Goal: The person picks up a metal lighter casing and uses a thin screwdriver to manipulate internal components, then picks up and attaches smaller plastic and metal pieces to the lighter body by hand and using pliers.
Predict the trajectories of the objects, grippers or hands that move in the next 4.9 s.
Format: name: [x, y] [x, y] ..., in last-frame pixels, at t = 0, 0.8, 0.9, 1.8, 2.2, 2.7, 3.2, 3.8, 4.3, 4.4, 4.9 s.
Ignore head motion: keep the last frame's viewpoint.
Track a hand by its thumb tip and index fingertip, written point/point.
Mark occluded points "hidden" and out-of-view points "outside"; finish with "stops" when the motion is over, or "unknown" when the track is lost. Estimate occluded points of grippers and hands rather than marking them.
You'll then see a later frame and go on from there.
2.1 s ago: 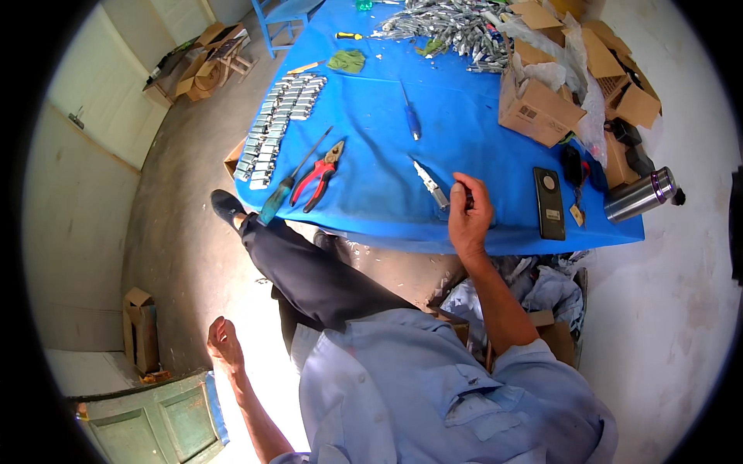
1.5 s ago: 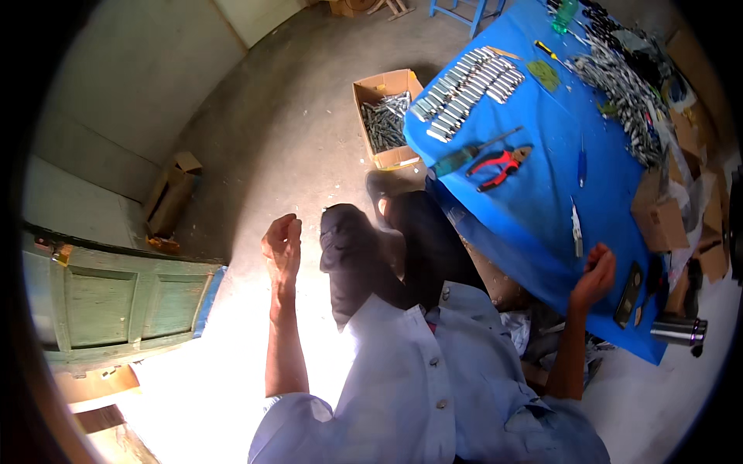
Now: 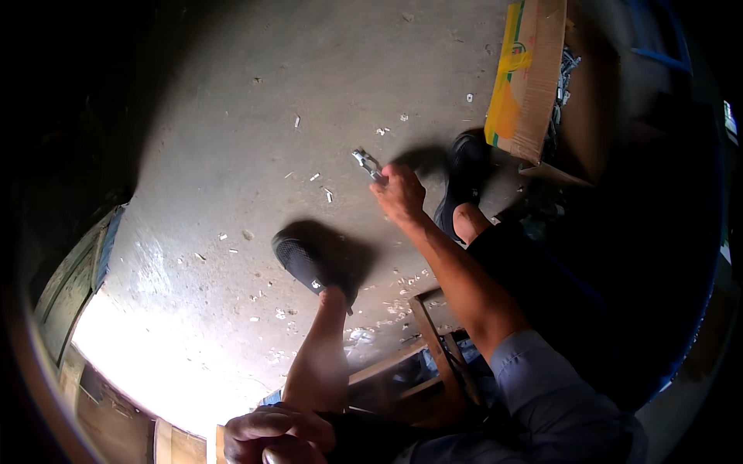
silver lighter casing with two prongs: [590, 413] [590, 413] [590, 413] [590, 413] [590, 413] [590, 413] [590, 413] [586, 411] [581, 435] [576, 442] [562, 456]
white plastic lighter insert with thin tip: [601, 408] [601, 408] [601, 408] [601, 408] [601, 408] [601, 408] [601, 408] [600, 404] [590, 434] [584, 442] [565, 461]
left hand: [286, 406]/[276, 381] [373, 372]/[372, 327] [377, 388]/[374, 341] [475, 438]/[470, 417] [478, 402]/[474, 383] [516, 372]/[502, 345] [478, 394]/[474, 380] [470, 405]/[463, 390] [549, 447]/[562, 444] [558, 455]/[578, 455] [551, 459]/[570, 453]
right hand: [377, 185]/[388, 175] outside outside outside [582, 453]/[581, 448] [460, 434]/[457, 436] [558, 434]/[550, 432] [586, 410]/[590, 409] [578, 436]/[587, 432] [572, 444]/[582, 438] [556, 463]/[566, 453]

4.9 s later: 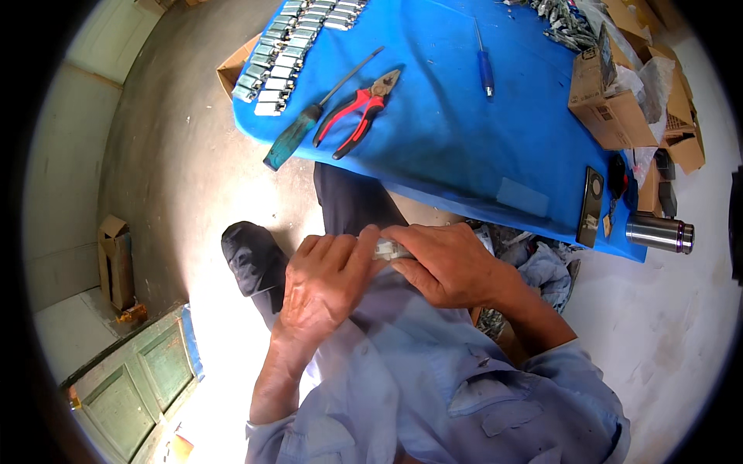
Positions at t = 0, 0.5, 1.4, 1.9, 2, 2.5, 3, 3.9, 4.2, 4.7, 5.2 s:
silver lighter casing with two prongs: [397, 249] [377, 252] [355, 250] [329, 225] [327, 225] [332, 210] [344, 213] [352, 236] [352, 234] [346, 239] [338, 254]
white plastic lighter insert with thin tip: [380, 249] [358, 255] [338, 256] [309, 235] [307, 236] [303, 247] [311, 250] [321, 254] [324, 251] [324, 256] [319, 265]
left hand: [376, 264]/[370, 232] [365, 263]/[345, 248] [346, 261]/[325, 271] [313, 240]/[310, 258] [312, 240]/[310, 257] [312, 246]/[310, 253] [323, 263]/[322, 243] [333, 264]/[327, 242] [324, 267]/[320, 249] [321, 271]/[315, 255] [324, 271]/[315, 256]
right hand: [397, 267]/[393, 239] [376, 269]/[379, 252] [364, 263]/[361, 243] [335, 237]/[338, 224] [333, 236]/[335, 222] [333, 225]/[331, 208] [345, 228]/[338, 209] [332, 255]/[326, 238] [339, 253]/[328, 234] [337, 262]/[321, 239] [329, 275]/[317, 254]

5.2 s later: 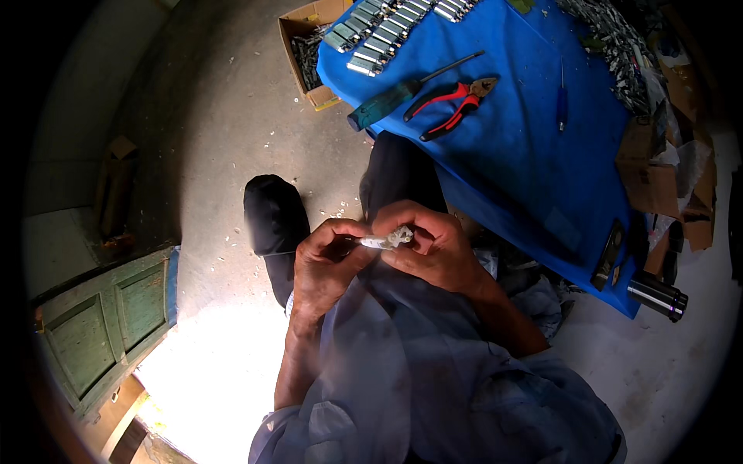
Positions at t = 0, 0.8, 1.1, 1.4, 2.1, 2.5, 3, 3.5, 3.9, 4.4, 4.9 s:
silver lighter casing with two prongs: [402, 235] [489, 227] [549, 317] [523, 334] [531, 121] [509, 89] [507, 97] [502, 101] [502, 104] stops
white plastic lighter insert with thin tip: [375, 242] [452, 230] [529, 314] hidden hidden hidden hidden hidden hidden hidden hidden
left hand: [372, 249]/[368, 231] [372, 229]/[374, 218] [373, 213]/[374, 207] [370, 201]/[371, 197] [397, 214]/[395, 207] [453, 177]/[444, 167] [486, 107]/[477, 95] [491, 93]/[483, 86] [489, 83]/[479, 92] [482, 91]/[483, 101] [478, 89]/[480, 102]
right hand: [385, 255]/[380, 230] [478, 235]/[474, 231] [534, 316]/[536, 318] [514, 332]/[515, 332] [526, 134]/[523, 113] [503, 99]/[508, 77] [501, 103]/[511, 90] [497, 110]/[503, 93] [498, 114]/[501, 95] stops

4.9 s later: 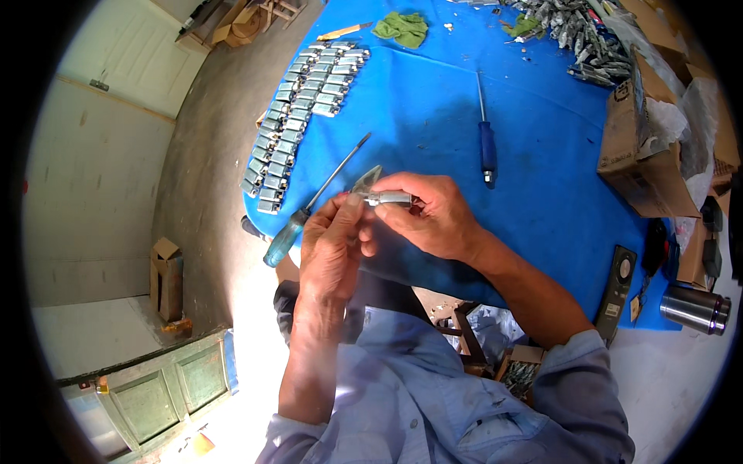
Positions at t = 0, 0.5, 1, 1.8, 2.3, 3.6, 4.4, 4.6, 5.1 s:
silver lighter casing with two prongs: [389, 200] [523, 103] [521, 98] [440, 126] [434, 128] [447, 118] [447, 116] [438, 123] [439, 140]
thin blue-handled screwdriver: [485, 128] [485, 128] [485, 128] [399, 207] [396, 204] [435, 189] [403, 197] [393, 200] [381, 206]
left hand: [350, 195]/[363, 203] [425, 183]/[412, 174] [476, 156]/[457, 145] [393, 232]/[390, 207] [392, 226]/[387, 205] [439, 204]/[433, 190] [405, 212]/[397, 198] [395, 216]/[387, 199] [383, 220]/[373, 203]
right hand: [383, 207]/[377, 193] [506, 98]/[506, 92] [523, 101]/[516, 97] [444, 127]/[441, 117] [438, 131]/[434, 123] [449, 123]/[450, 116] [452, 119]/[447, 110] [445, 124]/[431, 112] [426, 140]/[428, 130]

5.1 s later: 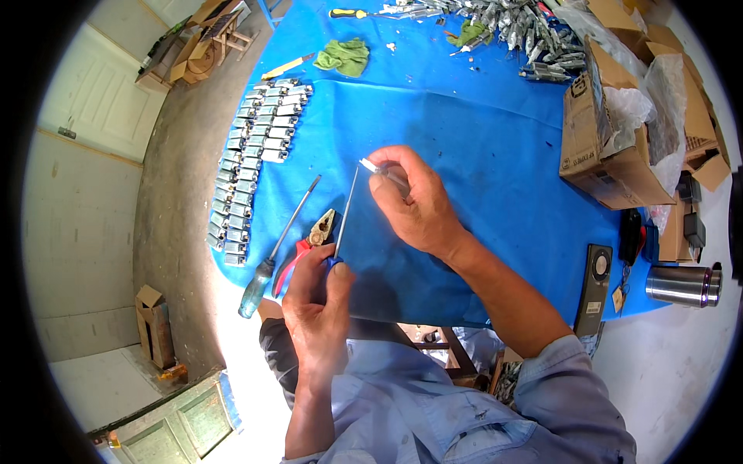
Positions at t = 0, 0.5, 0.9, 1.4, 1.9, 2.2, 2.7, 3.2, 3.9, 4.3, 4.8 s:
silver lighter casing with two prongs: [387, 175] [378, 195] [372, 202] [375, 204] [361, 224] [347, 224] [376, 213] [497, 337] [525, 335] [505, 334] [446, 353]
thin blue-handled screwdriver: [337, 252] [332, 267] [324, 276] [313, 239] [296, 201] [284, 209] [228, 291] [258, 320] [273, 326] [302, 336] [364, 373]
left hand: [341, 266]/[331, 248] [335, 289]/[325, 270] [327, 299]/[315, 277] [330, 253]/[322, 250] [327, 215]/[324, 210] [316, 221]/[312, 216] [255, 298]/[253, 290] [278, 330]/[279, 321] [293, 336]/[292, 332] [321, 352]/[318, 347] [366, 389]/[362, 375]
right hand: [373, 178]/[375, 166] [365, 201]/[374, 182] [363, 206]/[368, 187] [363, 205]/[371, 193] [355, 232]/[350, 215] [353, 236]/[341, 221] [381, 228]/[374, 209] [496, 335]/[506, 326] [519, 329]/[531, 317] [493, 339]/[511, 325] [435, 368]/[443, 337]

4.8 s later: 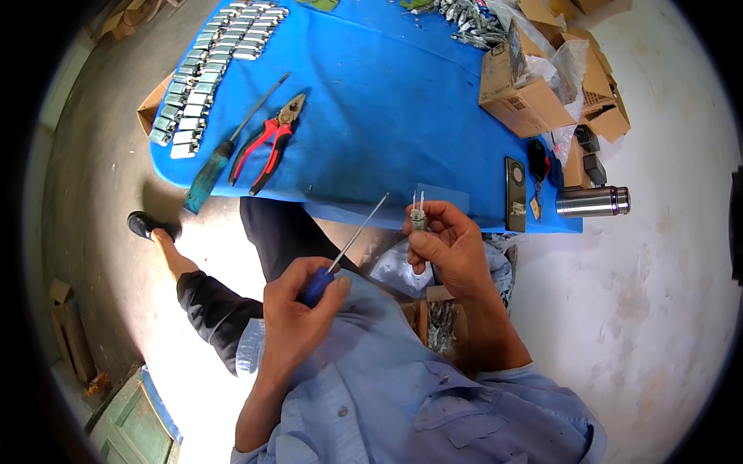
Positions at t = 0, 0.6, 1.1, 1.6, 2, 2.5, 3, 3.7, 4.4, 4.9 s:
silver lighter casing with two prongs: [418, 222] [371, 237] [360, 241] [354, 245] [351, 246] [348, 243] [346, 244] [352, 236] [343, 245] [371, 218]
thin blue-handled screwdriver: [337, 261] [340, 226] [333, 226] [332, 230] [326, 227] [320, 219] [314, 220] [322, 224] [318, 223] [301, 229]
left hand: [342, 278]/[332, 267] [354, 246]/[350, 241] [343, 247]/[341, 247] [338, 252]/[334, 253] [333, 250]/[331, 254] [331, 247]/[330, 253] [330, 249]/[329, 255] [332, 243]/[329, 235] [326, 248]/[324, 251] [308, 250]/[306, 248]
right hand: [413, 235]/[410, 210] [367, 256]/[366, 225] [356, 260]/[357, 234] [352, 265]/[352, 243] [350, 264]/[350, 244] [349, 259]/[350, 238] [346, 259]/[349, 236] [352, 249]/[352, 229] [341, 258]/[336, 240] [376, 229]/[362, 224]

